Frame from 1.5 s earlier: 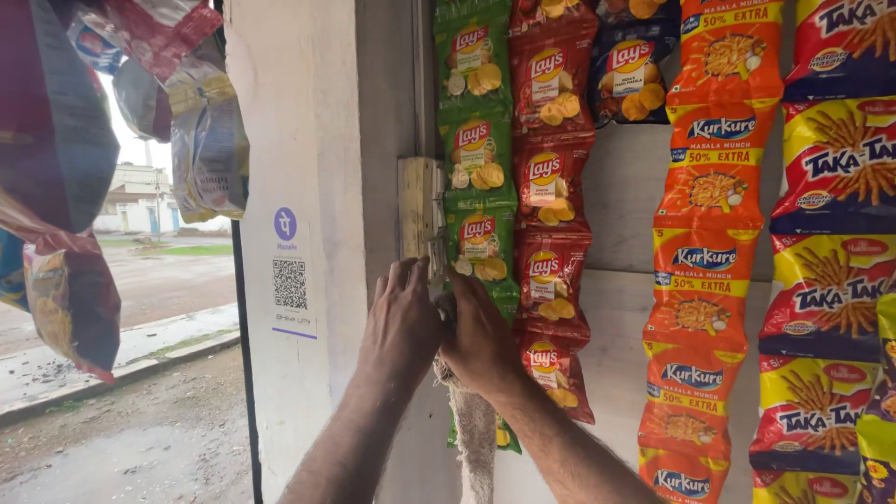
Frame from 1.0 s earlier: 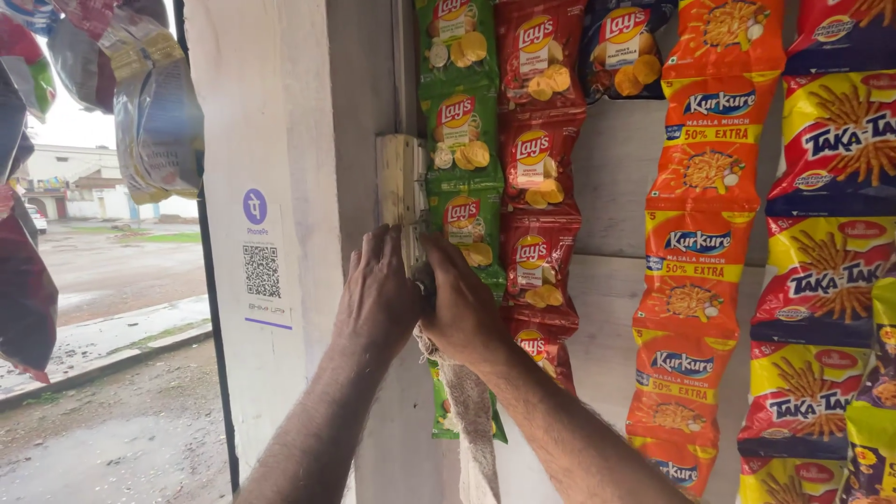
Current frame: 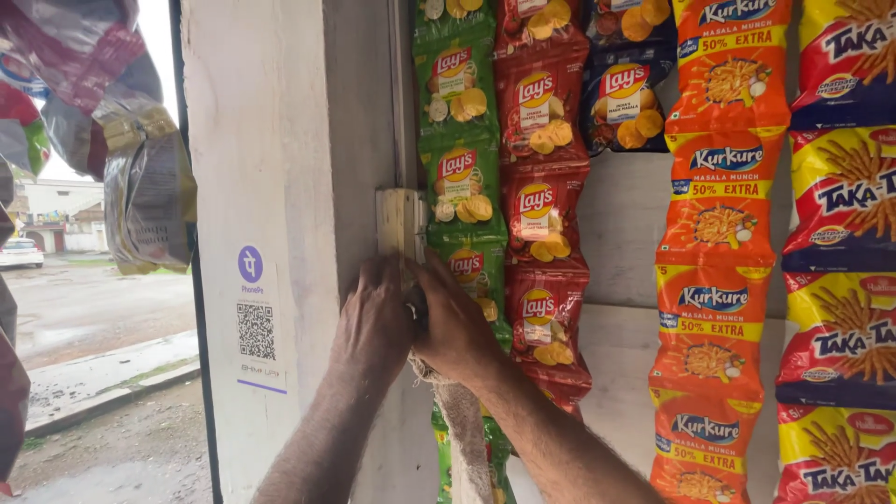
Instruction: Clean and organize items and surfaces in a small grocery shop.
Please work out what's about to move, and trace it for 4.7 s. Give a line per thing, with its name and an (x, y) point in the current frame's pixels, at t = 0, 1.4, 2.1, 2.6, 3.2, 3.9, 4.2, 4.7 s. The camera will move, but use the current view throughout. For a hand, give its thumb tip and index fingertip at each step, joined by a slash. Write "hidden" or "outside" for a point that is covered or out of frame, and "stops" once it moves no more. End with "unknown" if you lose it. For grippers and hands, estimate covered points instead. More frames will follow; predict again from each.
left hand: (393, 303)/(391, 252) (407, 277)/(408, 241) (400, 281)/(401, 242) (393, 288)/(394, 243) (395, 289)/(394, 240) (397, 298)/(399, 234) (402, 302)/(402, 233) (405, 308)/(402, 242)
right hand: (405, 323)/(408, 252) (390, 324)/(403, 263) (383, 330)/(395, 269) (378, 329)/(385, 284) (376, 332)/(384, 287) (383, 332)/(394, 288) (390, 331)/(400, 292) (392, 339)/(406, 294)

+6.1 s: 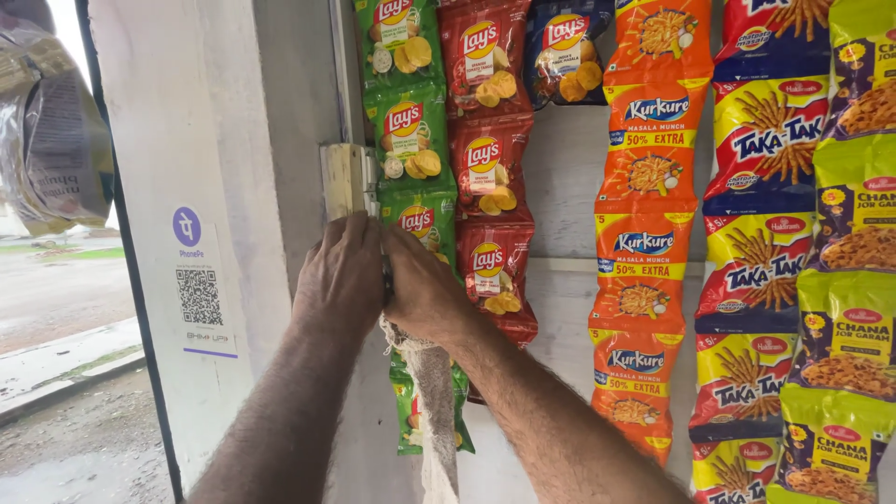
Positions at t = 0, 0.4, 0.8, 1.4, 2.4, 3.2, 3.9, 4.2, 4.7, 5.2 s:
off-white cleaning cloth: (428, 371) (425, 367) (426, 362) (415, 355) (400, 353) (391, 352) (393, 354) (393, 355) (395, 358) (387, 365)
left hand: (367, 274)/(368, 223) (362, 266)/(364, 231) (364, 278)/(364, 240) (362, 270)/(365, 249) (356, 270)/(353, 246) (350, 276)/(349, 249) (349, 284)/(350, 276) (348, 284)/(346, 283) (340, 294)/(340, 283) (340, 298)/(339, 283)
right hand: (380, 294)/(379, 230) (372, 289)/(369, 226) (369, 296)/(374, 228) (360, 289)/(373, 220) (357, 279)/(366, 214) (346, 293)/(365, 211) (343, 290)/(364, 221) (342, 291)/(347, 230) (339, 291)/(341, 253) (331, 301)/(331, 258)

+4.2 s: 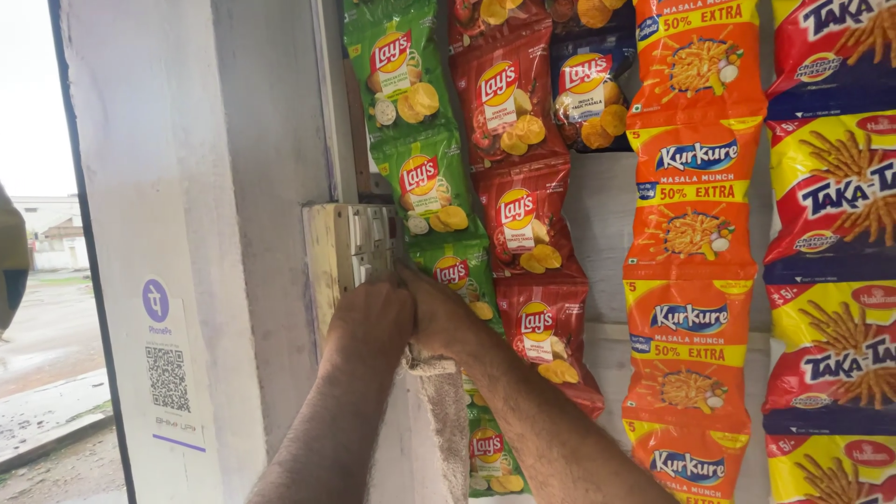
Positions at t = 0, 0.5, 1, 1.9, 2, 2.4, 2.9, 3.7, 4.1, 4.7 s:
off-white cleaning cloth: (440, 388) (442, 391) (433, 398) (417, 406) (410, 401) (400, 401) (420, 416) (301, 454) (316, 468) outside
left hand: (392, 315)/(389, 314) (384, 326)/(384, 315) (384, 330)/(381, 314) (369, 330)/(371, 317) (363, 327)/(364, 313) (353, 323)/(355, 294) (376, 304)/(374, 291) (289, 305)/(289, 296) (296, 312)/(308, 309) (543, 367)/(531, 343)
right hand: (386, 323)/(389, 261) (383, 322)/(384, 284) (375, 333)/(373, 290) (367, 338)/(359, 291) (365, 335)/(352, 286) (364, 310)/(355, 275) (378, 276)/(380, 295) (300, 310)/(314, 275) (306, 315)/(325, 295) (584, 360)/(589, 327)

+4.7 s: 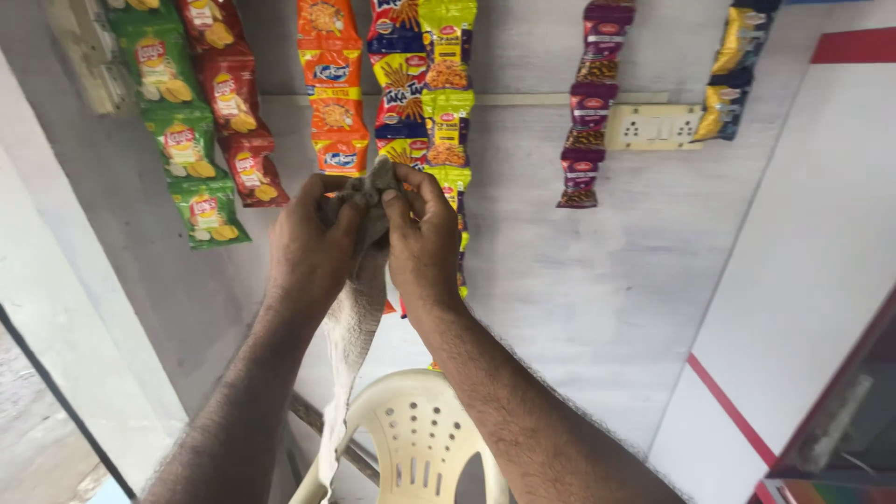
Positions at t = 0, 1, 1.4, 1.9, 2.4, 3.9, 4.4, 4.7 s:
off-white cleaning cloth: (357, 301) (569, 353) (701, 378) outside outside hidden hidden hidden
left hand: (358, 200)/(346, 188) (581, 213)/(571, 230) (758, 227)/(711, 266) outside unknown
right hand: (388, 191)/(389, 170) (610, 219)/(610, 210) (776, 239)/(786, 227) outside unknown

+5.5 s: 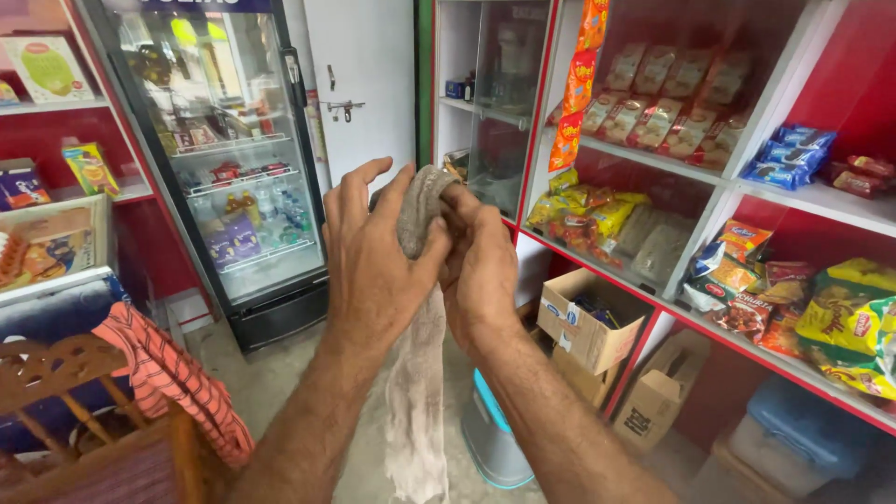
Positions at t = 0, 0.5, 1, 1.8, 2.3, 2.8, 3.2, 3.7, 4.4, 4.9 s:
off-white cleaning cloth: (420, 329) (385, 270) (384, 298) (352, 288) (303, 336) (335, 317) (405, 316) (538, 328) (646, 339) (782, 327)
left hand: (439, 226)/(408, 164) (360, 208)/(360, 156) (369, 199)/(369, 174) (348, 185)/(329, 152) (277, 201)/(281, 182) (317, 220)/(294, 202) (394, 258)/(390, 211) (546, 251)/(551, 225) (678, 269)/(709, 232) (870, 239)/(871, 220)
right hand: (483, 203)/(445, 182) (371, 190)/(365, 196) (385, 195)/(383, 195) (368, 175)/(337, 178) (307, 210)/(290, 206) (369, 212)/(333, 210) (442, 247)/(402, 224) (567, 272)/(561, 249) (719, 284)/(712, 265) (857, 260)/outside

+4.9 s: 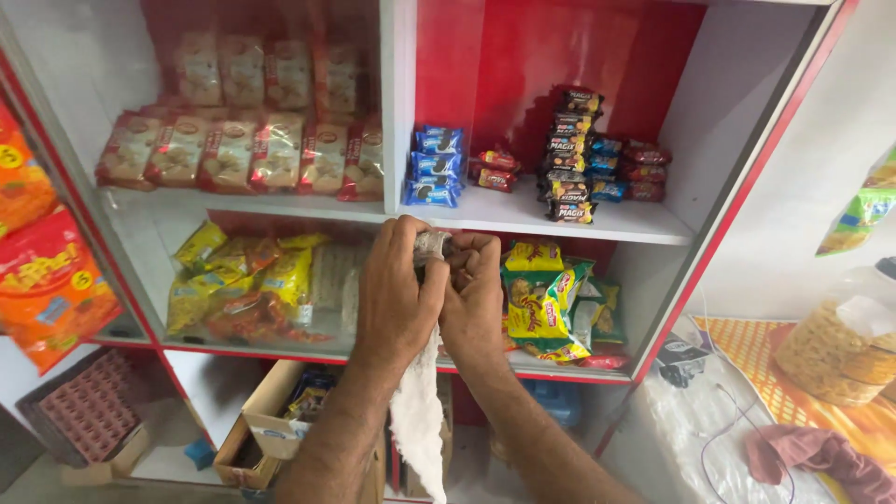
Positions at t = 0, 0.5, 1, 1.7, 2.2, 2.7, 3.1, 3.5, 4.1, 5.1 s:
off-white cleaning cloth: (421, 364) (387, 287) (380, 233) (402, 229) (405, 236) (459, 256) (516, 250) (493, 235) (490, 263) (486, 244)
sliding glass cabinet door: (280, 175) (280, 175) (280, 175) (314, 125) (338, 126) (406, 131) (451, 133) (486, 138) (489, 149) (483, 149)
left hand: (434, 255)/(425, 236) (412, 181)/(404, 165) (398, 148)/(410, 130) (421, 145)/(426, 136) (438, 151)/(441, 141) (508, 158)/(510, 154) (551, 159)/(565, 138) (524, 158)/(544, 112) (523, 165)/(554, 120) (522, 163)/(545, 122)
right hand: (432, 263)/(455, 244) (416, 196)/(432, 176) (419, 163)/(429, 159) (430, 160)/(440, 154) (447, 162)/(454, 154) (510, 173)/(527, 159) (562, 160)/(578, 148) (534, 149)/(547, 132) (542, 162)/(547, 159) (541, 163)/(551, 149)

